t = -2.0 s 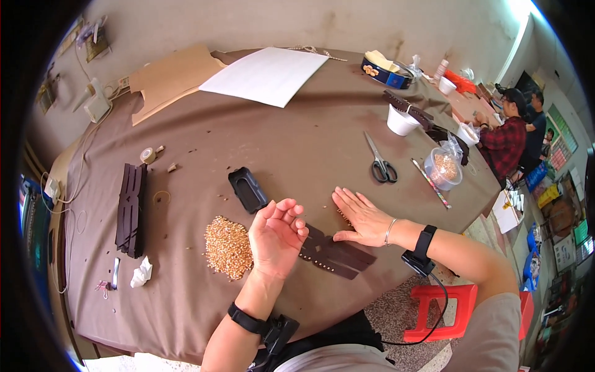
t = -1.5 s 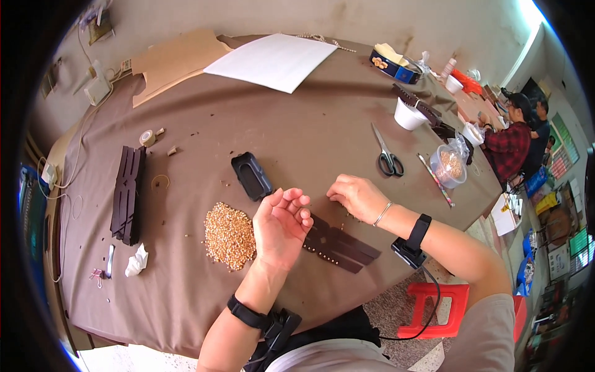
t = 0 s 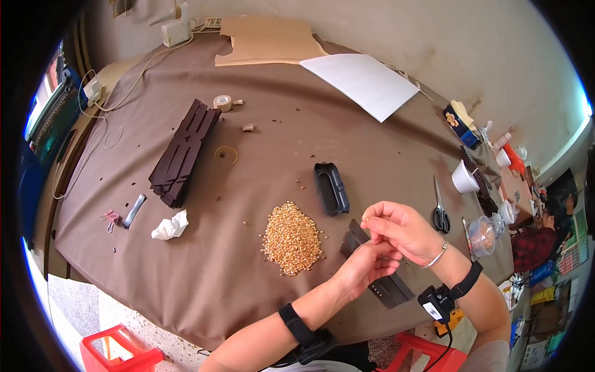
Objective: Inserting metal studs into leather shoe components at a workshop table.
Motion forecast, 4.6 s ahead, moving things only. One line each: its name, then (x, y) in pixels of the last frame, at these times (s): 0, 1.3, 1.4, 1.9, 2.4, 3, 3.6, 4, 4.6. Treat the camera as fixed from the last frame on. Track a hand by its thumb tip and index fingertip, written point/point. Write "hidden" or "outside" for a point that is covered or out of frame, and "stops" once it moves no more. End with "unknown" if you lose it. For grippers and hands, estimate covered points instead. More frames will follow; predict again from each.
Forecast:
left hand: (388, 244)/(397, 250) (361, 204)/(375, 212) (358, 204)/(373, 211) (336, 189)/(357, 193) (310, 176)/(332, 175) (297, 168)/(322, 167) (243, 159)/(264, 150) (226, 162)/(244, 147) (232, 169)/(247, 157)
right hand: (371, 220)/(366, 222) (415, 258)/(416, 255) (410, 268)/(412, 265) (397, 271)/(395, 266) (393, 273)/(395, 269) (395, 267)/(399, 262) (397, 268)/(401, 262) (340, 247)/(345, 239) (354, 214)/(351, 207)

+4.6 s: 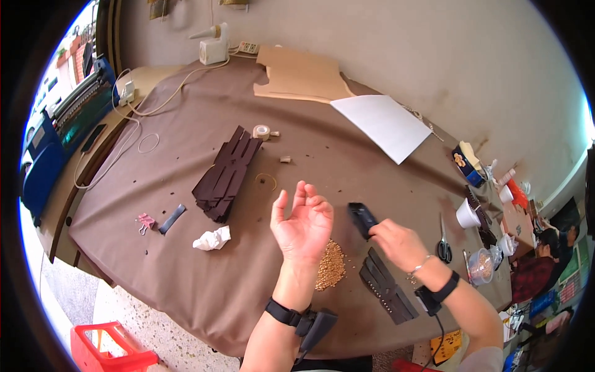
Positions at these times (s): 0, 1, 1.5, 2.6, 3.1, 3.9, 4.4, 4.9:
black plastic tray: (363, 220) (328, 166) stops
studded brown leather piece: (386, 289) (386, 289) (386, 289) (386, 289) (386, 289) (384, 283) (453, 251) (452, 261)
left hand: (285, 193)/(300, 185) (286, 188)/(302, 181) (291, 184)/(306, 174) (158, 241)/(162, 238) (251, 298)/(250, 292) stops
right hand: (376, 240)/(375, 234) (487, 301)/(495, 298) (516, 304)/(523, 299) (496, 291)/(502, 284) (465, 296)/(468, 290) (398, 298)/(406, 288) (449, 274)/(467, 258) (391, 283)/(411, 254)

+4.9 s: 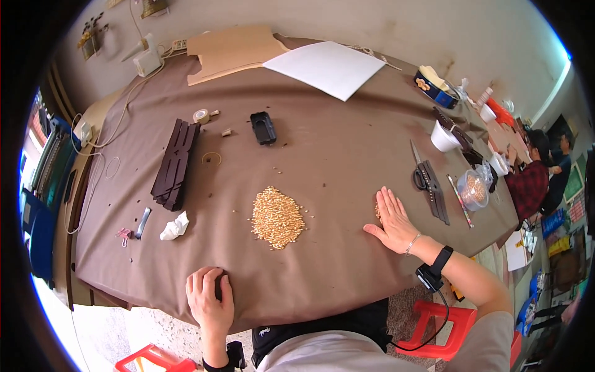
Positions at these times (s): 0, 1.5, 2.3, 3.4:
small bunch of gold studs: (378, 213) (359, 211) stops
right hand: (366, 228)/(382, 192) (407, 276)/(412, 250) (512, 273)/(520, 265) (527, 210)/(530, 203)

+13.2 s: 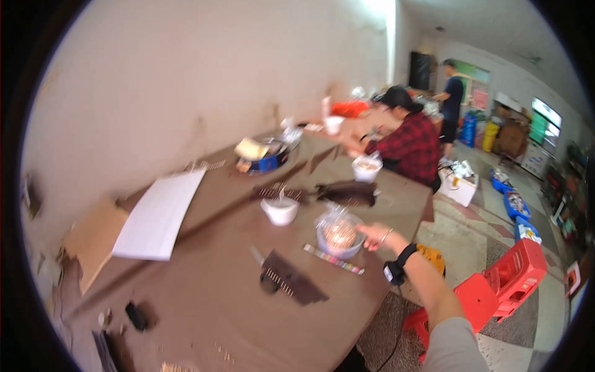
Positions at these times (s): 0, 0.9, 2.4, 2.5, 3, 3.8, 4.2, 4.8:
clear tub with bag of gold studs: (340, 236) (322, 234) (250, 223) stops
colorful patterned pencil: (335, 259) (335, 259) (333, 258) (332, 256) (348, 241) (342, 244) stops
right hand: (358, 225)/(360, 236) (345, 232)/(339, 234) (356, 272)/(364, 264) (356, 268)/(362, 266) (367, 253)/(371, 252) (410, 216)/(410, 209) (395, 209)/(396, 202) (389, 214)/(390, 203)

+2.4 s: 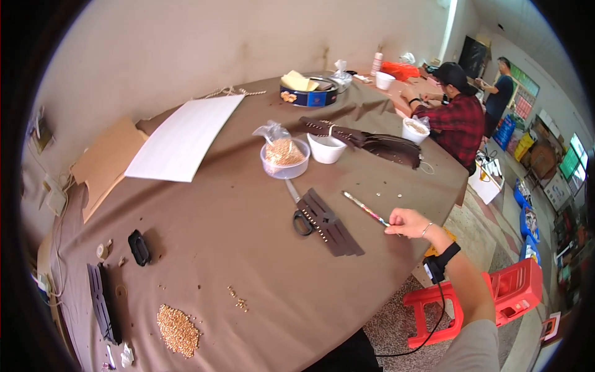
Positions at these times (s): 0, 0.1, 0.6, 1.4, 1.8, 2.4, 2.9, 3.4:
colorful patterned pencil: (369, 211) (368, 210) (386, 197) (378, 199) stops
left hand: outside outside outside outside outside outside outside (100, 353)/(94, 345)
right hand: (387, 232)/(395, 225) (387, 228)/(393, 227) (400, 214)/(403, 215) (440, 189)/(441, 183) (431, 177)/(433, 171) (426, 180)/(429, 169) (427, 168)/(433, 155) (424, 179)/(433, 164)

